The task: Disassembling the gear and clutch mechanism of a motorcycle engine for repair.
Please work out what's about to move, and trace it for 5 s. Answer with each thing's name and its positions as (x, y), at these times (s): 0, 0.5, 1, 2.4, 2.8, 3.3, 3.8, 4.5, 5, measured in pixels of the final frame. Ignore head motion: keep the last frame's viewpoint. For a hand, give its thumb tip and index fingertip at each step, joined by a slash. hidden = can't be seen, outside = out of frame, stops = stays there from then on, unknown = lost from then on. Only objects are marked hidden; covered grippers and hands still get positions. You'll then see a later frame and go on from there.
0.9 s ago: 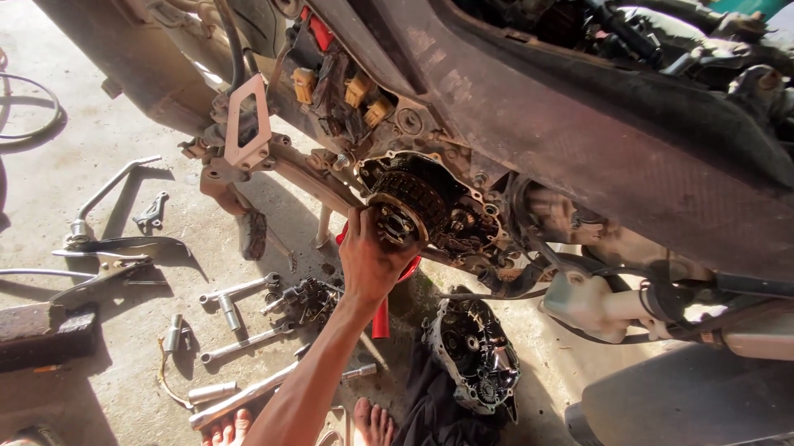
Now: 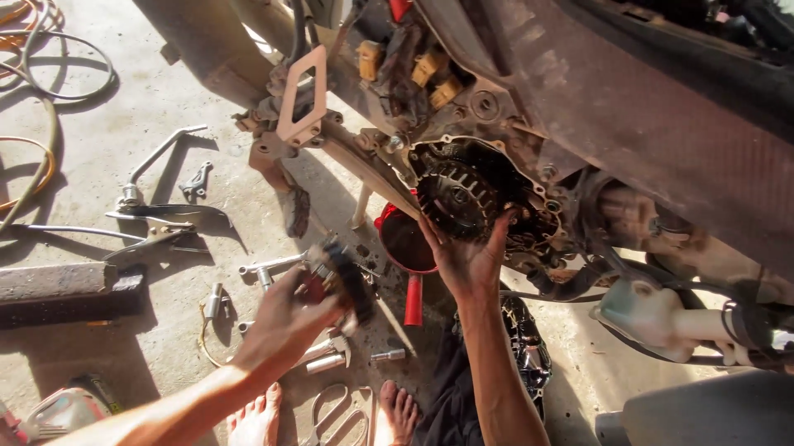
clutch plate pack with hub: (341, 282) (220, 384) (233, 404) hidden (235, 382) (298, 384) (221, 374) (179, 409) (261, 403)
clutch basket with gear: (457, 202) (453, 199) (450, 206) (450, 365) (529, 332) (490, 333) (497, 327) stops
metal-handled claw hammer: (316, 351) (316, 351) (316, 351) (316, 351) (316, 351) (316, 351) (316, 351) (289, 355) (275, 321)
long silver wrench: (248, 327) (248, 327) (248, 327) (248, 327) (248, 327) (248, 327) (248, 327) (248, 327) (285, 302)
thick silver socket: (248, 363) (248, 363) (248, 363) (248, 363) (248, 363) (248, 363) (248, 363) (237, 361) (249, 301)
left hand: (350, 301)/(333, 300) (218, 404)/(212, 358) (393, 407)/(393, 396) (383, 407)/(390, 397) (361, 397)/(378, 393) (302, 404)/(283, 375) (228, 390)/(199, 370) (191, 438)/(156, 412) (256, 421)/(246, 397)
right hand: (511, 214)/(455, 193) (499, 209)/(438, 196) (488, 209)/(445, 188) (479, 377)/(474, 347) (509, 346)/(548, 318) (488, 358)/(493, 320) (432, 370)/(441, 331) (246, 396)/(234, 359) (283, 337)/(282, 316)

